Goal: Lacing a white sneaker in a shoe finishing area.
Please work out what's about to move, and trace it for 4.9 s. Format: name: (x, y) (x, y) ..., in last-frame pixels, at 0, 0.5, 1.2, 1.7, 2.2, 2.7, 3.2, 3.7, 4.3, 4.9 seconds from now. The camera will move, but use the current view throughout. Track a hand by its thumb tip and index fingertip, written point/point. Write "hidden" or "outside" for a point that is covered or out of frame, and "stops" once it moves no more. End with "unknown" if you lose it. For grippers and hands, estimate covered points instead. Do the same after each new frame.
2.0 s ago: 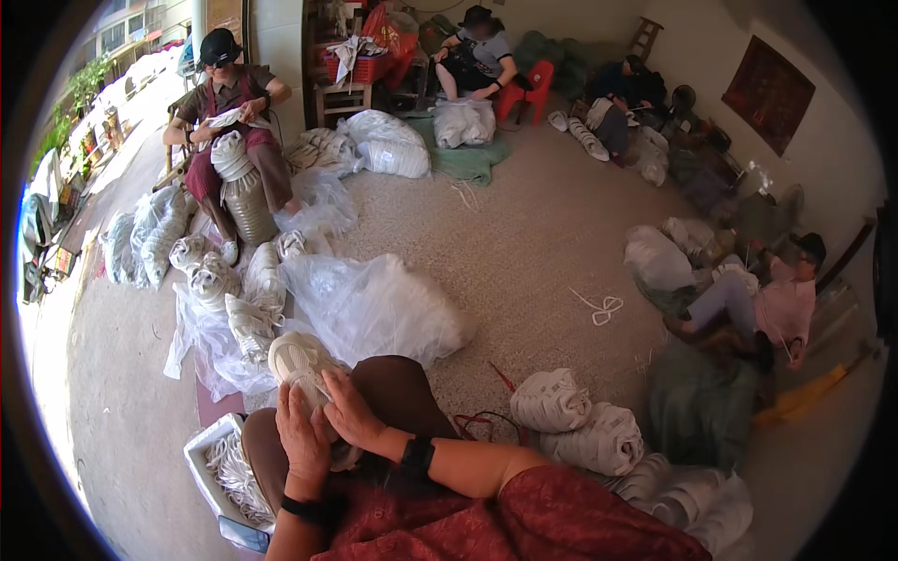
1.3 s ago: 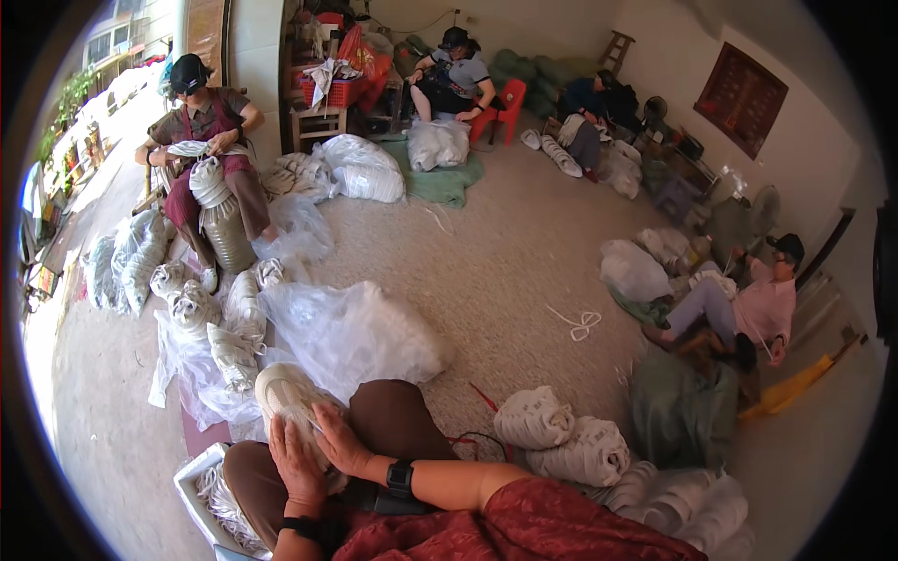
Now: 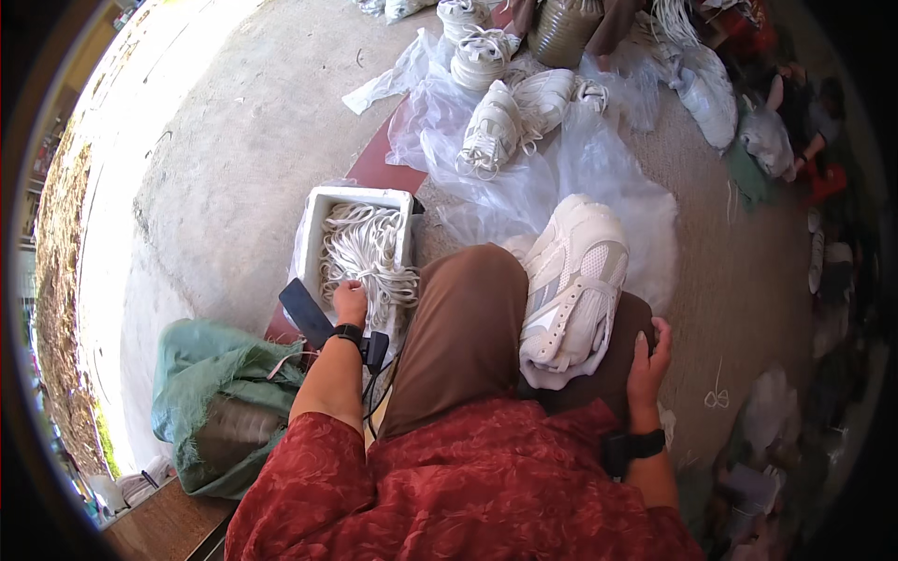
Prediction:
flat white shoelace: hidden hidden (460, 382) (615, 391) (534, 365) (550, 424) (572, 392) (529, 391) (509, 390) (496, 364)
left hand: (358, 286)/(359, 286) (369, 291)/(365, 296) (507, 451)/(506, 442) (505, 518)/(490, 506) (276, 319)/(280, 338) (497, 350)/(507, 346) (593, 370)/(606, 386) (542, 317)/(565, 333) (546, 291)/(547, 304) (561, 273)/(551, 277)
right hand: (642, 336)/(652, 320) (644, 339)/(655, 323) (558, 386)/(525, 407) (671, 380)/(653, 389) (712, 342)/(695, 343) (670, 360)/(641, 378) (540, 399)/(534, 418) (502, 416)/(510, 424) (576, 342)/(582, 342) (575, 273)/(589, 279)

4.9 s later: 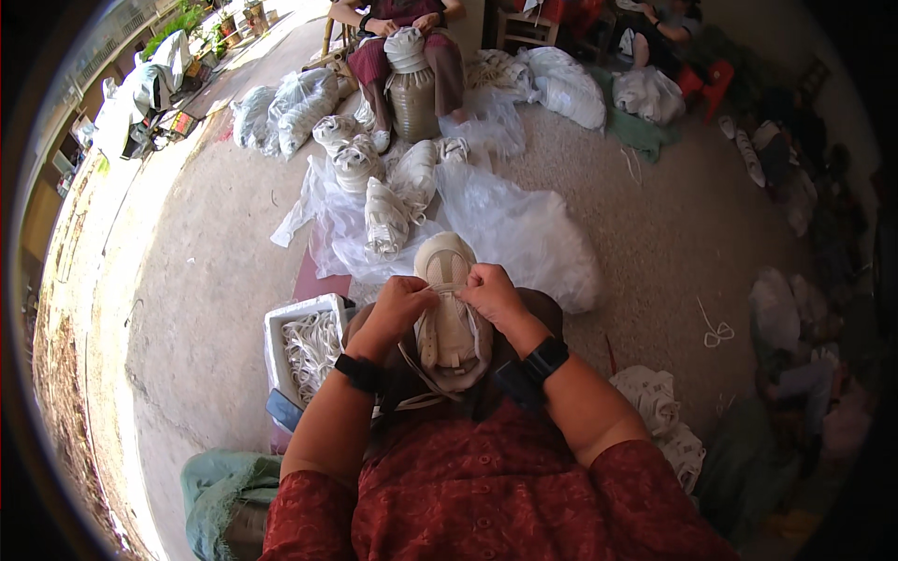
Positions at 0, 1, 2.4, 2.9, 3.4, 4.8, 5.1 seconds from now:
flat white shoelace: (421, 390) (418, 394) (421, 401) (465, 308) (468, 308) (414, 363) (382, 306)
left hand: (433, 297)/(431, 304) (431, 300)/(431, 306) (447, 291)/(447, 280) (448, 297)/(447, 289) (443, 285)/(436, 280) (375, 293)/(382, 302) (310, 302)/(318, 308)
right hand: (455, 293)/(471, 293) (454, 296)/(470, 295) (458, 299)/(470, 291) (457, 299)/(468, 292) (456, 296)/(465, 285) (482, 294)/(478, 286) (474, 285)/(478, 286)

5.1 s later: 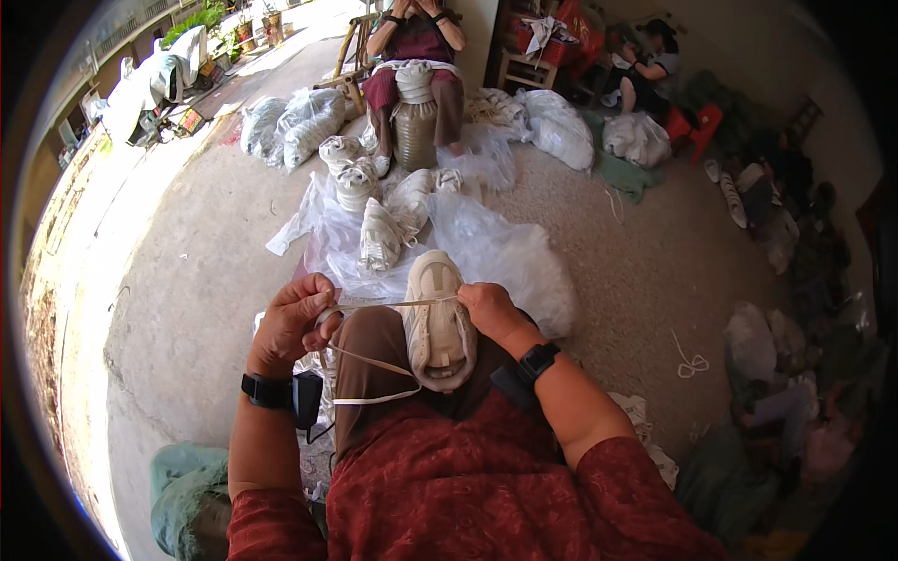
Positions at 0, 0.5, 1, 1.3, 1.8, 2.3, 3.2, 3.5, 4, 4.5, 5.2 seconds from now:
flat white shoelace: (379, 306) (472, 303) (439, 298) (438, 299) (433, 302) (426, 306) (448, 296) (445, 300) (442, 301) stops
left hand: (320, 288)/(325, 295) (212, 317)/(214, 325) (214, 360)/(214, 361) (294, 364)/(297, 368) (323, 368)/(327, 372) (301, 414)/(303, 415) (440, 333)/(441, 330) (434, 312)/(434, 307) (441, 326)/(443, 319) stops
right hand: (461, 298)/(464, 300) (745, 329)/(745, 333) (681, 359)/(684, 360) (492, 361)/(498, 367) (462, 298)/(464, 302) (456, 295)/(460, 297) (467, 284)/(468, 289) (458, 294)/(463, 296) (454, 296)/(461, 299) (450, 295)/(455, 293) (450, 318)/(450, 308)

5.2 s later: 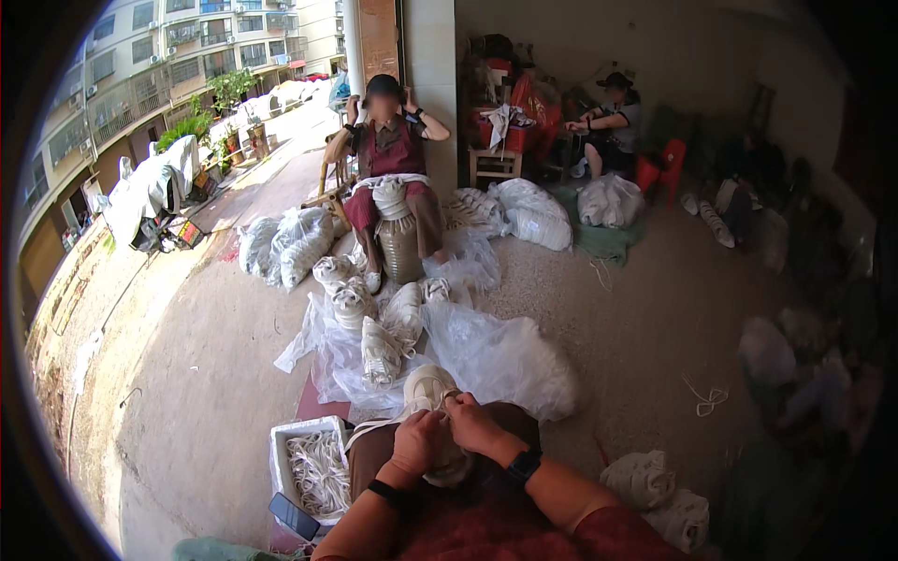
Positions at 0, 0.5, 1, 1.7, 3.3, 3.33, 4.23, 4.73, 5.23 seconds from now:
flat white shoelace: (438, 407) (439, 400) (434, 405) (391, 415) (368, 421) (368, 420) (433, 408) (463, 414) (453, 422)
left hand: (438, 425)/(440, 416) (444, 413)/(439, 412) (458, 446)/(453, 444) (354, 444)/(358, 444) (432, 411)/(427, 409) (433, 412)/(428, 409) (421, 417)/(416, 412) (452, 461)/(459, 451) (457, 479)/(465, 468)
right hand: (450, 417)/(449, 409) (451, 404)/(448, 401) (453, 405)/(451, 400) (449, 417)/(440, 413) (442, 409)/(437, 404) (440, 410)/(436, 404) (443, 438)/(443, 437) (508, 443)/(514, 440) (499, 425)/(488, 417)

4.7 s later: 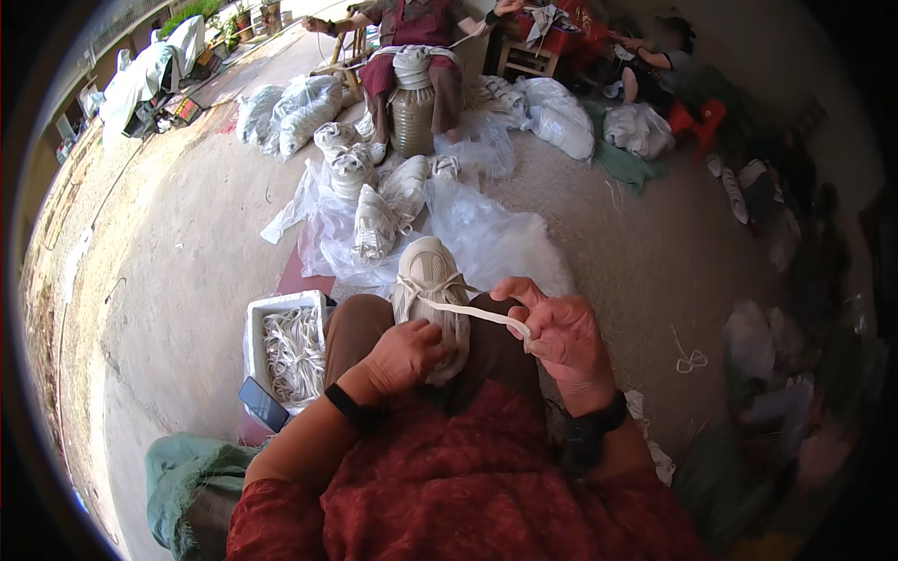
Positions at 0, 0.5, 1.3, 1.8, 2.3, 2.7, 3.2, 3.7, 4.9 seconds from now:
flat white shoelace: (463, 309) (449, 316) (438, 313) (429, 348) (427, 331) (496, 349) (636, 377) (626, 364) (624, 371)
left hand: (437, 362)/(446, 352) (440, 384)/(451, 373) (426, 336)/(429, 325) (423, 354)/(423, 352) (433, 351)/(428, 345) (436, 349)/(433, 326) (414, 287)/(405, 294) (418, 282)/(415, 275) (396, 271)/(393, 282)
right hand: (520, 352)/(527, 350) (506, 328)/(492, 316) (441, 352)/(432, 352) (438, 371)/(435, 374) (446, 356)/(452, 359) unknown

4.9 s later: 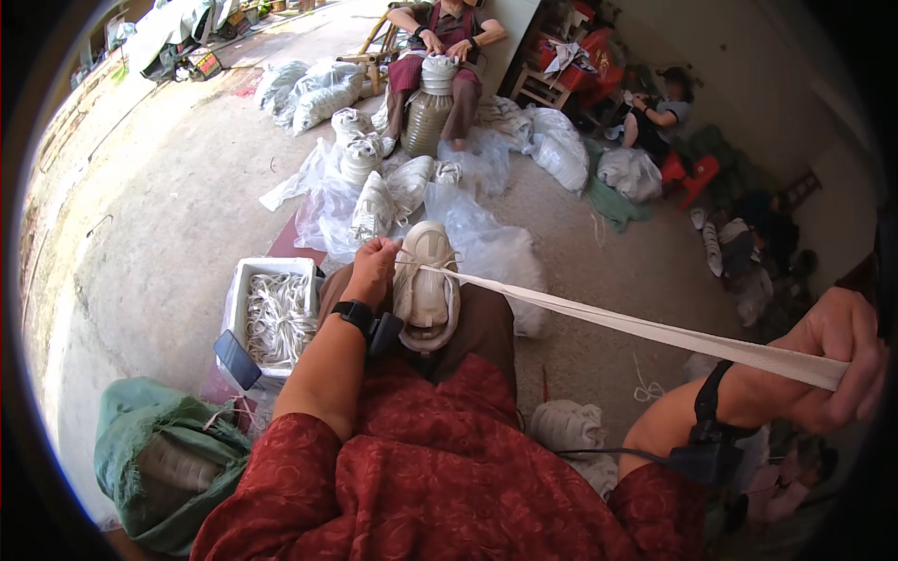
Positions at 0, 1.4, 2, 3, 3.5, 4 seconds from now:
flat white shoelace: (610, 320) (402, 347) (397, 349) (442, 392) (444, 314) (457, 311)
left hand: (406, 244)/(400, 253) (456, 338)/(449, 335) (463, 340)/(451, 336) (478, 398)/(477, 392) (480, 392)/(474, 383) (480, 390)/(468, 379)

